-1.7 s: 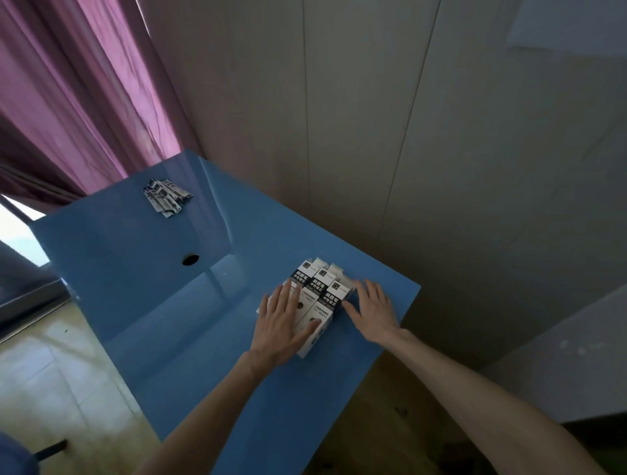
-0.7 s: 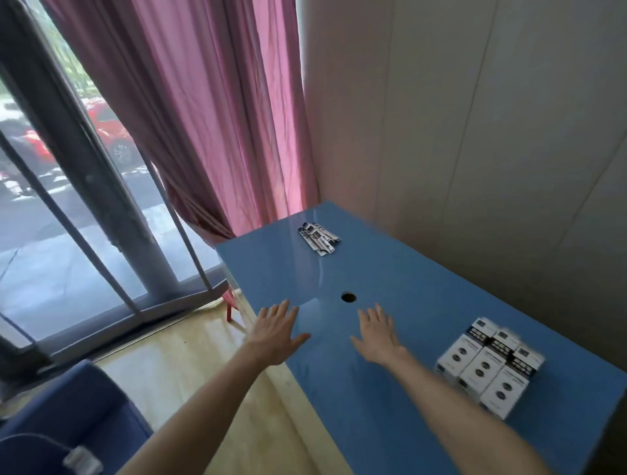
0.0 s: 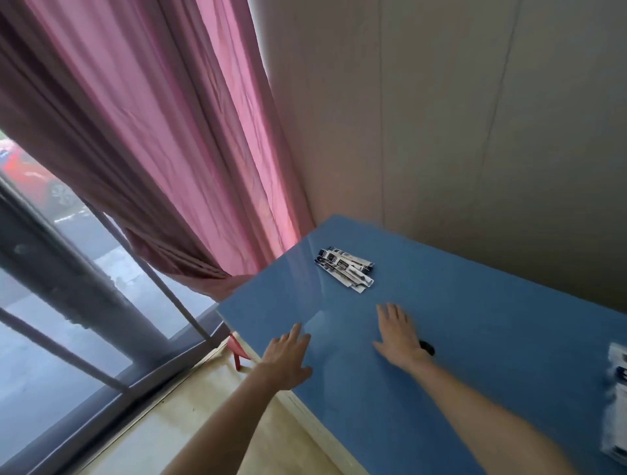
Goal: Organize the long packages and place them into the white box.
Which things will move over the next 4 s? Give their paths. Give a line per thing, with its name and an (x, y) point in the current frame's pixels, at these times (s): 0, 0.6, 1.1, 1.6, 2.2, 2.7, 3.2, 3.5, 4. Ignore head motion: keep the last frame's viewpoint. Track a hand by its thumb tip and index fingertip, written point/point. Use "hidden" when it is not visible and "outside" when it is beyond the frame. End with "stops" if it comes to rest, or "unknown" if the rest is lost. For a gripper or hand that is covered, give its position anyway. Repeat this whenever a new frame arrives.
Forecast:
bundle of long black-and-white packages: (340, 273) (340, 273) (336, 275) (334, 279) (326, 297) (328, 315) (388, 415) (445, 456) outside
left hand: (311, 364)/(307, 330) (318, 277)/(325, 252) (318, 273)/(325, 263) (314, 273)/(323, 267) (312, 288)/(319, 283) (316, 316)/(310, 312) (388, 432)/(385, 445) outside outside
right hand: (371, 337)/(382, 300) (344, 282)/(353, 263) (334, 282)/(345, 272) (334, 286)/(340, 280) (325, 299)/(331, 301) (332, 316)/(340, 315) (429, 413)/(429, 418) (496, 457)/(481, 456) outside

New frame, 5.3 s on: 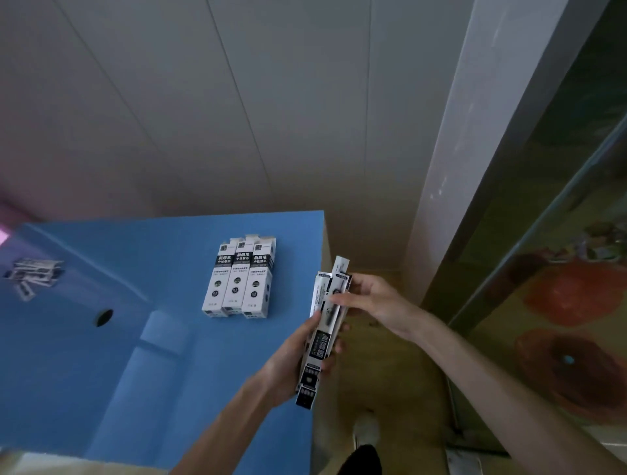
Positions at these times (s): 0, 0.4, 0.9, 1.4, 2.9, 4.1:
bundle of long black-and-white packages: (322, 333) (299, 289) (268, 275) (246, 267) (233, 284) (229, 268)
small bunch of long packages: hidden hidden hidden hidden (256, 274) (254, 253)
left hand: (322, 310)/(348, 332) (306, 271)/(314, 290) (276, 245)/(284, 278) (267, 269)/(269, 276) (251, 264)/(252, 270) (255, 262)/(245, 265)
right hand: (330, 299)/(327, 292) (304, 255)/(300, 246) (267, 229)/(265, 233) (234, 215)/(240, 227) (241, 255)/(240, 254) (247, 234)/(248, 238)

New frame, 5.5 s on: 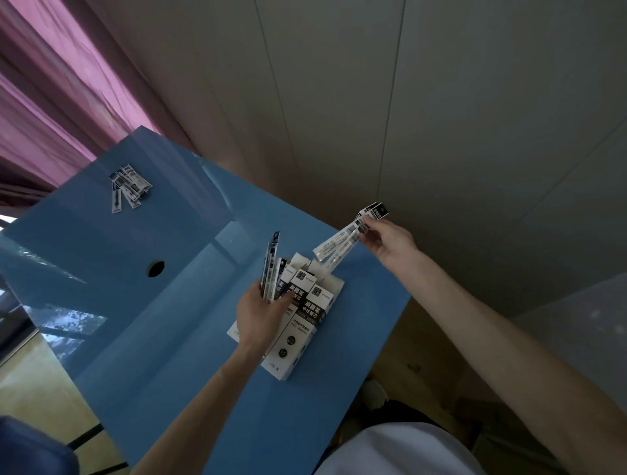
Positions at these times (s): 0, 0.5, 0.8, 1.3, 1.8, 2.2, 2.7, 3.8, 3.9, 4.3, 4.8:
bundle of long black-and-white packages: (271, 274) (298, 283) (308, 295) (309, 298) (306, 296) (297, 291) (286, 289) (298, 297) (296, 297) (298, 291) (301, 297)
white box with black band: (300, 331) (300, 331) (318, 310) (319, 315) (320, 315) (312, 308) (301, 306) (308, 315) (306, 315) (308, 310) (313, 313)
small bunch of long packages: (349, 238) (349, 248) (354, 247) (356, 254) (354, 256) (339, 254) (331, 258) (331, 265) (328, 265) (334, 266) (334, 274)
left hand: (292, 293)/(279, 294) (316, 310)/(297, 298) (321, 328)/(296, 303) (321, 328)/(300, 308) (321, 327)/(301, 315) (318, 317)/(297, 299) (315, 312)/(291, 296) (320, 323)/(299, 298) (319, 322)/(297, 300) (321, 316)/(301, 294) (321, 321)/(299, 296)
right hand: (360, 220)/(366, 223) (360, 231)/(362, 233) (359, 232)/(357, 233) (364, 240)/(369, 240) (361, 235)/(363, 243) (334, 238)/(337, 238) (324, 259)/(330, 264) (331, 272)/(332, 272) (334, 253)/(331, 252) (325, 277)/(338, 282) (336, 267)/(340, 262)

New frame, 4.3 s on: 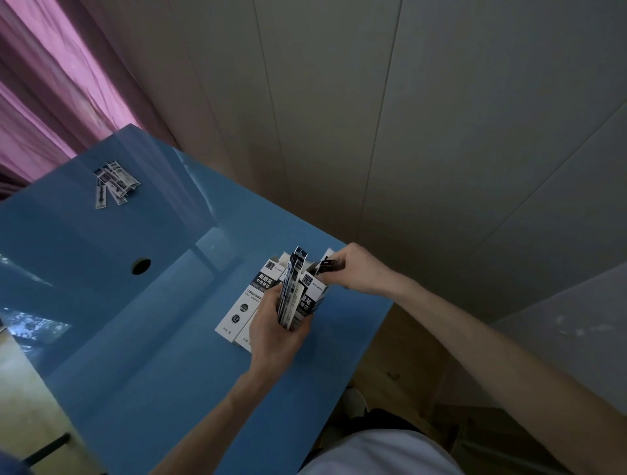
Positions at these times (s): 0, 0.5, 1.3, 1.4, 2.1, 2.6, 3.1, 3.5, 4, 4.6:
bundle of long black-and-white packages: (291, 288) (294, 294) (300, 302) (301, 302) (305, 302) (298, 305) (300, 306) (305, 306) (303, 294) (289, 291)
white box with black band: (308, 299) (310, 302) (316, 310) (317, 310) (321, 310) (313, 315) (315, 317) (321, 316) (317, 307) (306, 317)
small bunch of long packages: (326, 265) (326, 273) (330, 280) (330, 280) (334, 277) (329, 286) (330, 287) (337, 279) (337, 271) hidden
left hand: (313, 313)/(294, 291) (312, 318)/(291, 293) (316, 325)/(298, 301) (318, 326)/(300, 302) (318, 328)/(300, 308) (314, 328)/(296, 307) (317, 330)/(298, 306) (319, 331)/(303, 307) (318, 318)/(300, 298) (304, 302)/(302, 305)
right hand: (318, 276)/(330, 281) (328, 266)/(332, 262) (336, 277)/(333, 277) (335, 277)/(331, 277) (328, 282)/(342, 287) (331, 280)/(334, 279) (332, 285)/(338, 282) (338, 286)/(343, 292) (323, 282)/(326, 284) (346, 249)/(334, 261)

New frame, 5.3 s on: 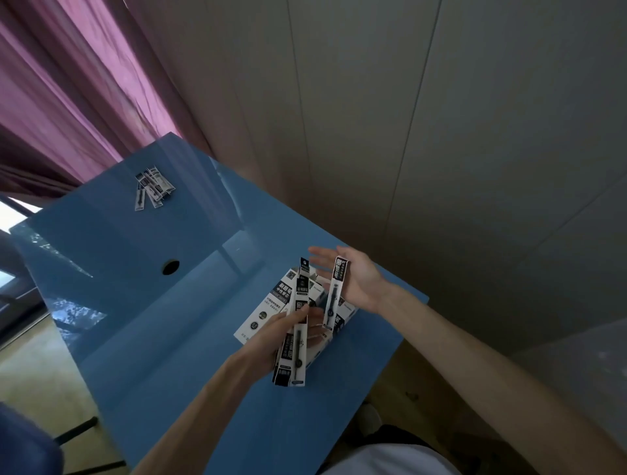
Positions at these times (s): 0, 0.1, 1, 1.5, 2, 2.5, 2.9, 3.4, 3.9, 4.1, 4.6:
bundle of long black-and-white packages: (296, 328) (297, 328) (293, 322) (286, 323) (275, 273) (284, 266) (264, 272) (255, 274) (269, 271) (270, 271) (272, 280)
white box with black band: (266, 309) (266, 309) (266, 309) (266, 309) (266, 309) (286, 291) (282, 283) (272, 285) (274, 294) (275, 294) (263, 301)
single long black-and-white package: (335, 291) (331, 294) (317, 304) (317, 299) (338, 248) (334, 250) (322, 240) (303, 249) (311, 260) hidden hidden
left hand: (309, 308)/(324, 315) (313, 311)/(325, 321) (309, 315)/(316, 323) (299, 311)/(310, 321) (285, 294)/(270, 297) (292, 301)/(275, 292) (294, 303)/(278, 289) (289, 302)/(273, 287) (295, 304)/(281, 291) (295, 305)/(283, 292) (290, 284)/(293, 284)
right hand: (337, 249)/(309, 254) (333, 249)/(309, 253) (312, 263)/(320, 280) (325, 273)/(325, 280) (358, 233)/(353, 237) (349, 233)/(347, 239) (335, 216)/(338, 231) (294, 250)/(304, 252) (305, 261)/(305, 253) (306, 268)/(310, 254) (291, 242)/(295, 233)

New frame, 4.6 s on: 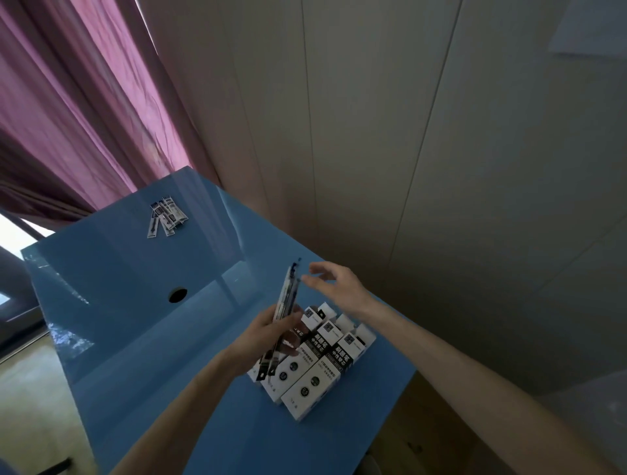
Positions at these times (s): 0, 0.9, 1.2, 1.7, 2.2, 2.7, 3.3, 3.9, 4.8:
bundle of long black-and-white packages: (282, 311) (289, 321) (288, 323) (286, 324) (278, 329) (259, 311) (288, 304) (286, 298) (285, 293)
white box with black band: (294, 335) (294, 335) (294, 335) (294, 335) (294, 335) (294, 335) (299, 322) stops
pair of long black-and-white packages: hidden hidden (316, 280) (311, 282) (320, 276) (351, 274) (350, 288) (332, 292) hidden
left hand: (300, 317)/(302, 317) (299, 316)/(310, 323) (295, 322)/(304, 333) (297, 324)/(303, 332) (284, 325)/(301, 332) (259, 315)/(266, 328) (301, 346)/(288, 335) (299, 338)/(291, 329) (299, 333)/(290, 319)
right hand: (303, 275)/(306, 267) (315, 273)/(319, 267) (325, 273)/(321, 277) (313, 275)/(311, 268) (323, 266)/(325, 261) (363, 262)/(362, 262) (360, 279)/(359, 277) (331, 287)/(332, 283) (313, 291)/(309, 298)

